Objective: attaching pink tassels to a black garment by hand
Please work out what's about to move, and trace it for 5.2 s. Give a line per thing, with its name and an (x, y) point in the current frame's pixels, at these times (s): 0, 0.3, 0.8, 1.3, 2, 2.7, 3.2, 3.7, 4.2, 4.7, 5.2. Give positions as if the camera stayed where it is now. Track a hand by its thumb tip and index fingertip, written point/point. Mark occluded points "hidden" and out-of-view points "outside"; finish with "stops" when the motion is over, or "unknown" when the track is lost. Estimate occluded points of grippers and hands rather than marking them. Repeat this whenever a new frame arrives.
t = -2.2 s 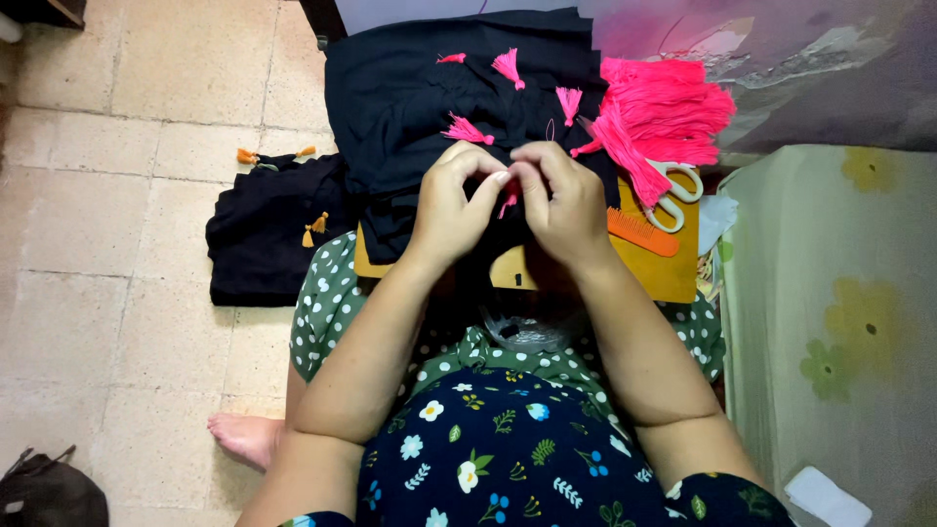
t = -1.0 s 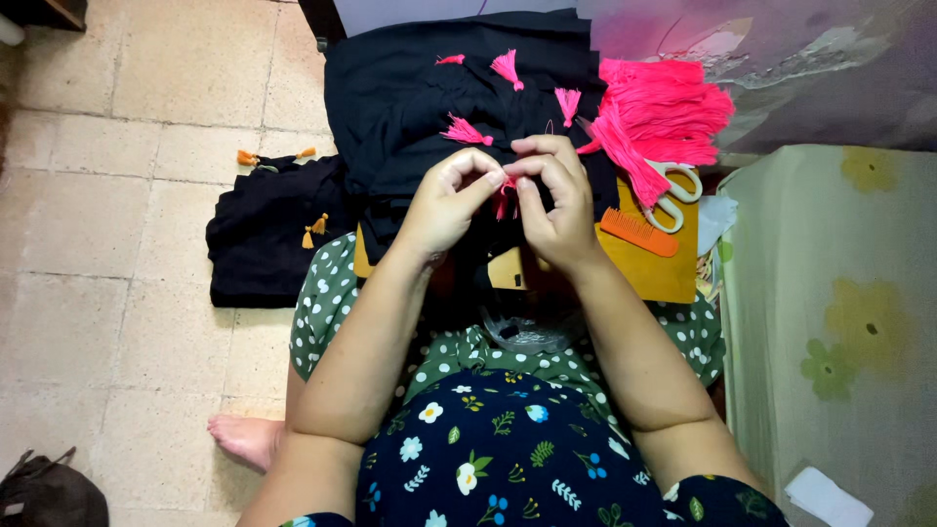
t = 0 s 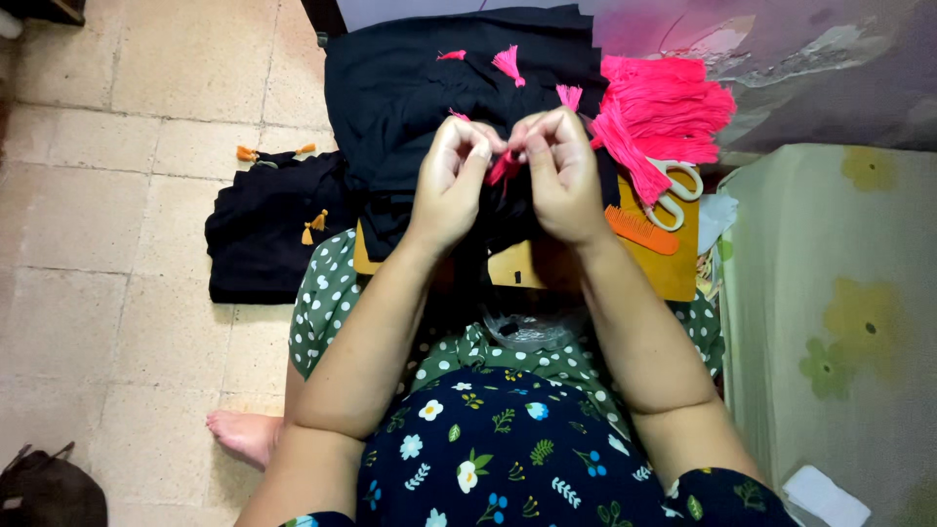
pink tassel: (502, 165) (520, 139) (509, 169) (537, 146) (516, 164) (543, 152) (547, 179) (556, 173) (535, 175) (547, 169) (545, 174)
left hand: (485, 142)/(490, 150) (508, 160)/(505, 163) (503, 176)/(510, 169) (507, 180)/(501, 166) (508, 174)/(508, 176) (531, 173)/(531, 166) (519, 193)/(517, 184) (528, 184)/(527, 174) (513, 175)/(517, 176) (518, 172)/(518, 164) (517, 184)/(518, 174)
right hand: (534, 129)/(531, 146) (551, 96)/(547, 109) (508, 180)/(509, 163) (552, 128)/(533, 126) (513, 174)/(511, 161) (557, 134)/(540, 125) (522, 187)/(522, 169) (535, 180)/(536, 164) (529, 173)/(527, 168) (521, 187)/(521, 154) (536, 180)/(538, 175)

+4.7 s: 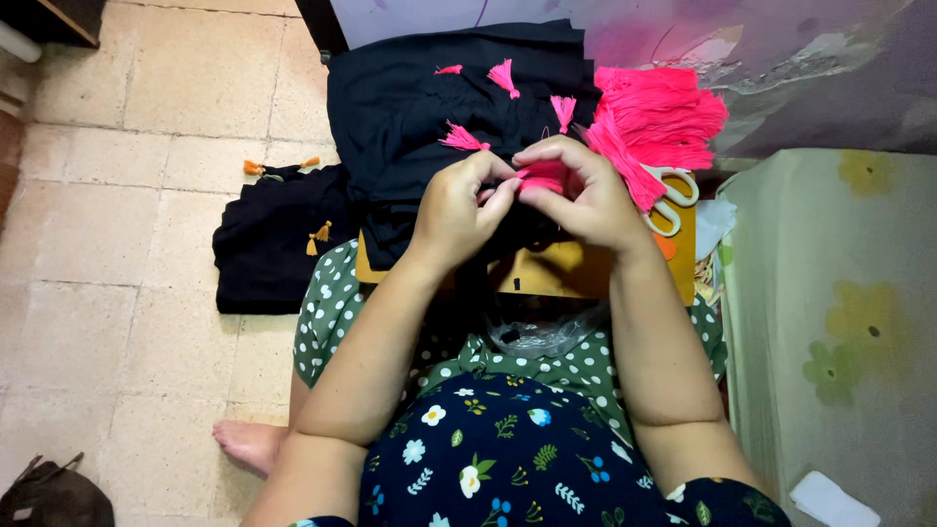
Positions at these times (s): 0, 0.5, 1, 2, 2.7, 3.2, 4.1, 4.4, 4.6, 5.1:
pink tassel: (540, 179) (539, 184) (530, 178) hidden (526, 180) (540, 185) (523, 180) (522, 182) (521, 184) (517, 168)
right hand: (516, 196)/(515, 164) (531, 189)/(532, 184) (547, 161)/(550, 156) (508, 194)/(504, 180) (516, 196)/(514, 163) (522, 204)/(521, 149) (523, 180)/(523, 175) (513, 188)/(511, 175) (523, 184)/(518, 176) (518, 178)/(516, 176)

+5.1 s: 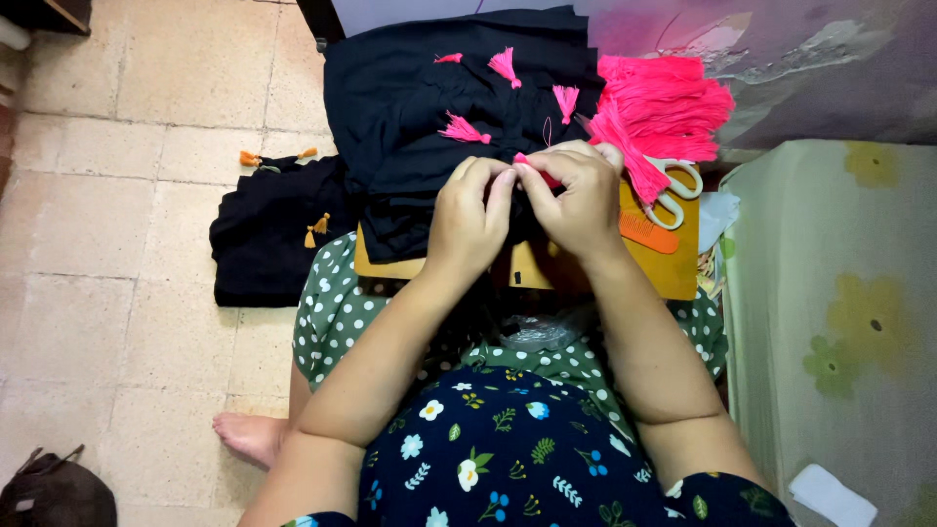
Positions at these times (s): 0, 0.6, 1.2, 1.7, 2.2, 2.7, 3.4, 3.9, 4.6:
pink tassel: (520, 160) (493, 180) hidden hidden (512, 169) hidden hidden (509, 158) (500, 172)
thin pink thread: (548, 132) (548, 132) (548, 132) (548, 132) (548, 132) (548, 132) (548, 132) (548, 132) (552, 155)
left hand: (510, 170)/(513, 178) (486, 144)/(500, 145) (518, 167)/(519, 186) (514, 166)/(523, 184) (506, 170)/(512, 185) (509, 171)/(520, 187) (520, 169)/(522, 182) (506, 160)/(514, 166) (507, 166)/(518, 172)
right hand: (521, 170)/(519, 168) (525, 200)/(516, 189) (523, 153)/(520, 152) (529, 153)/(530, 149) (520, 171)/(515, 166) (519, 177)/(517, 172) (528, 172)/(522, 167) (574, 138)/(569, 134) (548, 152)/(552, 155)

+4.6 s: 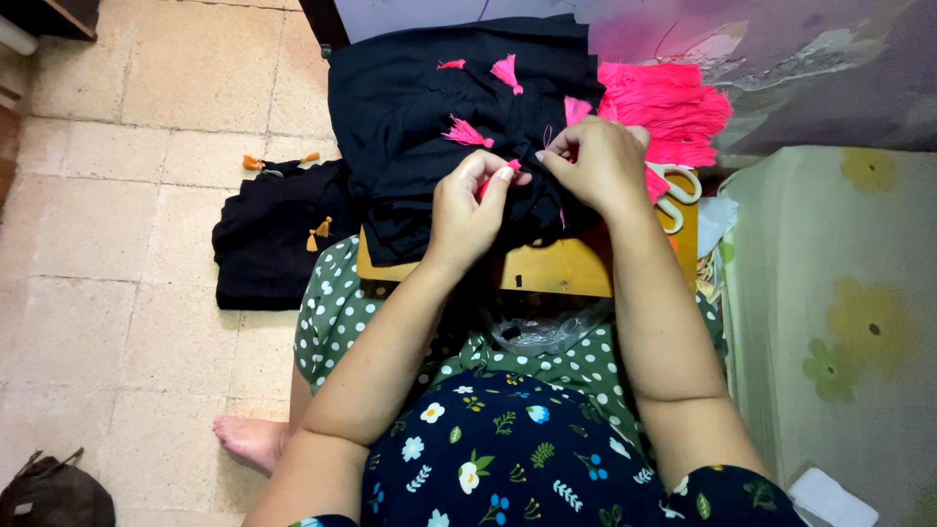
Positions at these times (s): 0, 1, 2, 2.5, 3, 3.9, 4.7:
pink tassel: (501, 174) (538, 190) (498, 162) (527, 182) (501, 162) (535, 180) (498, 163)
thin pink thread: (552, 158) (519, 147) (509, 170) (514, 176) (519, 184) hidden hidden
left hand: (508, 169)/(518, 175) (531, 191)/(530, 196) (493, 162)/(500, 173) (511, 186)/(513, 190) (501, 156)/(510, 165) (531, 182)/(528, 182) (497, 154)/(504, 158)
right hand: (547, 156)/(552, 158) (517, 166)/(525, 171) (512, 182)/(511, 173) (520, 168)/(515, 172) (515, 175)/(528, 156) (535, 168)/(527, 168) (517, 173)/(514, 167)

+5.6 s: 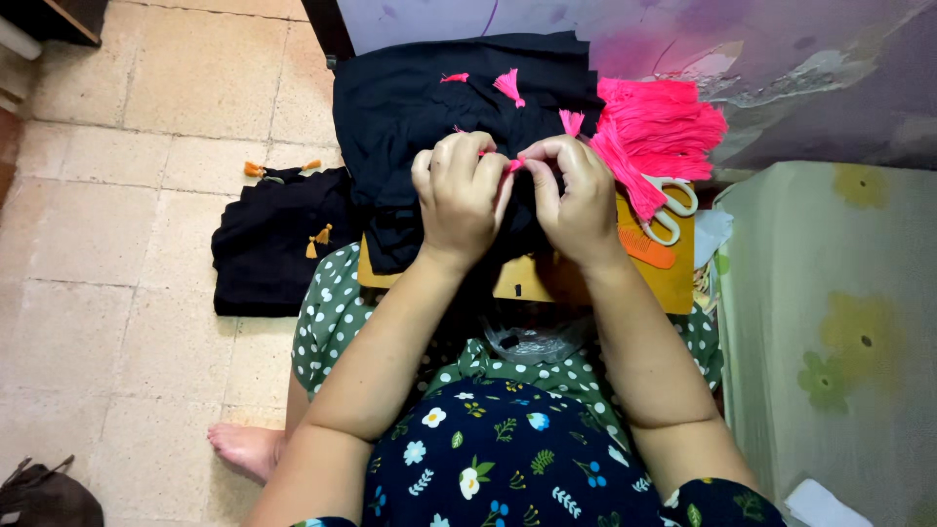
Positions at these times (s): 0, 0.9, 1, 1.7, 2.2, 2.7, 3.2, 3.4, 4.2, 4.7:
pink tassel: (511, 165) (485, 177) (482, 178) (494, 186) (497, 188) (507, 188) (489, 182) (503, 177) (505, 155) (504, 172)
left hand: (510, 161)/(500, 169) (510, 164)/(516, 168) (518, 170)/(519, 169) (519, 180)/(520, 179) (516, 184)/(515, 185) (514, 173)/(517, 174) (508, 175)/(513, 173) (502, 167)/(501, 172) (512, 172)/(514, 165) (500, 173)/(506, 168)
right hand: (530, 157)/(531, 160) (522, 169)/(523, 173) (527, 171)/(528, 170) (522, 177)/(521, 178) (521, 187)/(524, 187) (520, 185)/(517, 178) (520, 176)/(521, 172) (531, 163)/(531, 168) (514, 181)/(519, 182) (505, 175)/(506, 162)

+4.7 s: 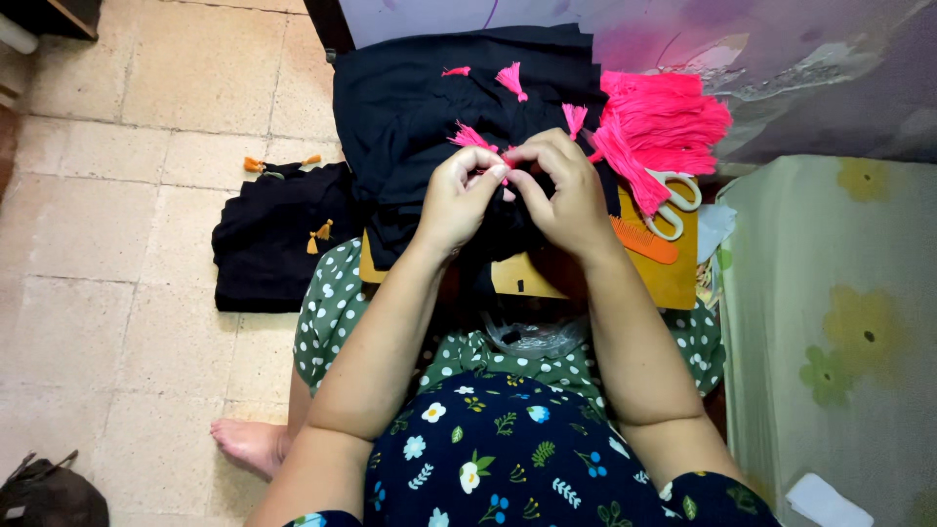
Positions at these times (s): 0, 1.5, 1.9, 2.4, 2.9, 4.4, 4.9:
pink tassel: (507, 165) (508, 174) (505, 149) (514, 186) (451, 127) (526, 174) (517, 160)
pink tassel: (471, 139) (471, 139) (471, 139) (471, 139) (474, 136) (531, 168) (531, 161)
left hand: (502, 167)/(508, 162) (509, 170)/(512, 171) (492, 151)/(495, 155) (504, 192)/(488, 160) (456, 153)/(453, 150) (508, 178)/(512, 190) (507, 179)/(516, 190)
right hand: (508, 169)/(509, 156) (509, 172)/(516, 174) (521, 165)/(527, 174) (510, 180)/(511, 181) (484, 151)/(483, 132) (549, 136)/(548, 142) (515, 171)/(529, 128)

